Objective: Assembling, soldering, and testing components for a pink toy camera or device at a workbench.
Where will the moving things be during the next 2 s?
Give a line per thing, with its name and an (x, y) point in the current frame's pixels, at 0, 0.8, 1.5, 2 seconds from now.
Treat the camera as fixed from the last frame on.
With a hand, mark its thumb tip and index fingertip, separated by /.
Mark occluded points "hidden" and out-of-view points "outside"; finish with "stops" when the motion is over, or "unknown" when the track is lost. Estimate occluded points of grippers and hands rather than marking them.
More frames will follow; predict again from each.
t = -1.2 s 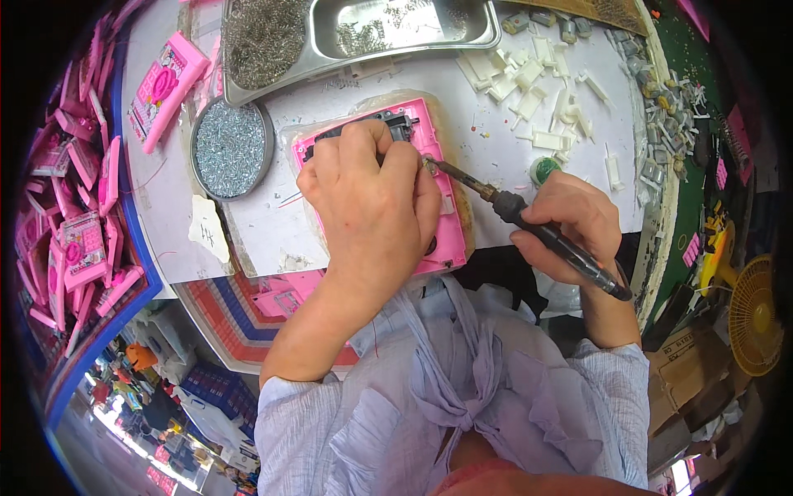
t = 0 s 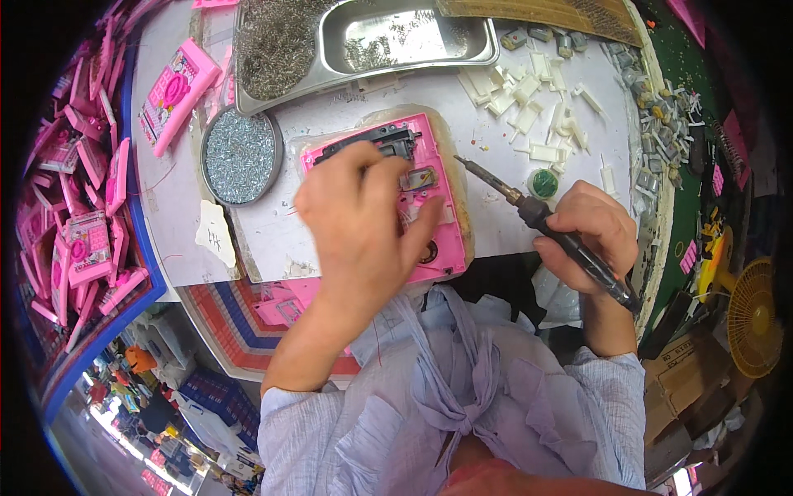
black soldering iron: (548, 224) (431, 147) (406, 161) (456, 189)
left hand: (419, 198)/(395, 169) (381, 184)/(383, 171) (373, 185)/(373, 179) (376, 181)/(364, 181)
right hand: (534, 235)/(554, 217) (407, 184)/(392, 115) (402, 175)/(367, 133) (432, 205)/(425, 169)

